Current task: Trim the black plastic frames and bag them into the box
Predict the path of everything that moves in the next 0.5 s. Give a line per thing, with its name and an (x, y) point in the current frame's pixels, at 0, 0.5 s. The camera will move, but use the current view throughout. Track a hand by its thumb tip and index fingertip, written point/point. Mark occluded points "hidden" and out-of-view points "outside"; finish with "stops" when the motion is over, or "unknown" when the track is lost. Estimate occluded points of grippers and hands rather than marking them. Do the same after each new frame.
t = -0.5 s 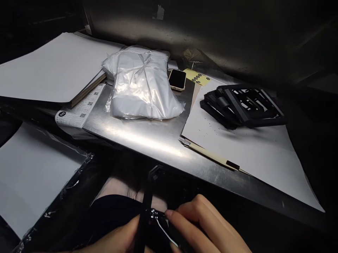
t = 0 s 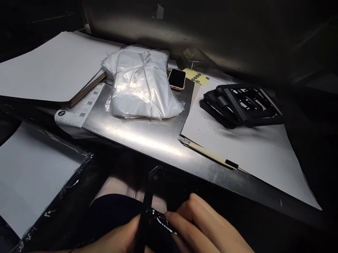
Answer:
black plastic frame: (161, 211) (157, 189)
left hand: (154, 211)/(177, 247) (148, 234)/(141, 215)

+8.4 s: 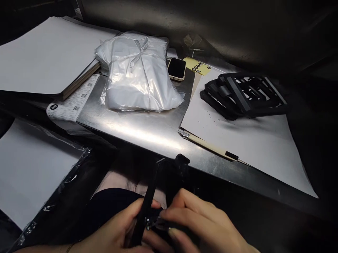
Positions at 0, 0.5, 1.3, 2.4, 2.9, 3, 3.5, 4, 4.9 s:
black plastic frame: (164, 205) (157, 207) (132, 219) (125, 223) (126, 226) (126, 226) (125, 226) (123, 223) (121, 223)
metal nail clipper: (158, 225) (239, 145) stops
cream-handled craft knife: (209, 146) (209, 146) (205, 149) (163, 202) (164, 212) (164, 214) (167, 216) (162, 212) hidden
left hand: outside/(162, 211) (126, 218)/(142, 184) (128, 185)/(124, 200) (120, 193)/(116, 210) (122, 198)/(123, 215) (121, 199)/(121, 216) (123, 198)/(123, 213) (120, 197)/(107, 216) (116, 194)/(108, 211)
right hand: (172, 226)/(160, 219) (239, 145)/(238, 139) (201, 153)/(202, 146) (186, 216)/(163, 193) (183, 226)/(161, 204) (191, 230)/(164, 203) (196, 232)/(168, 202) (191, 225)/(166, 196) unknown

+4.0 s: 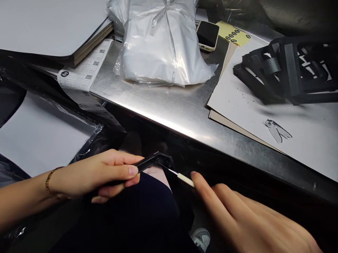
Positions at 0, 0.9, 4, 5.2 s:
black plastic frame: (148, 193) (145, 193) (110, 152) (121, 184)
cream-handled craft knife: (198, 187) hidden (242, 137) (242, 137)
clear plastic bag: hidden hidden (193, 78) (150, 159)
left hand: (144, 169)/(130, 185) (138, 165)/(131, 181) (98, 143)/(94, 152) (109, 162)/(100, 167)

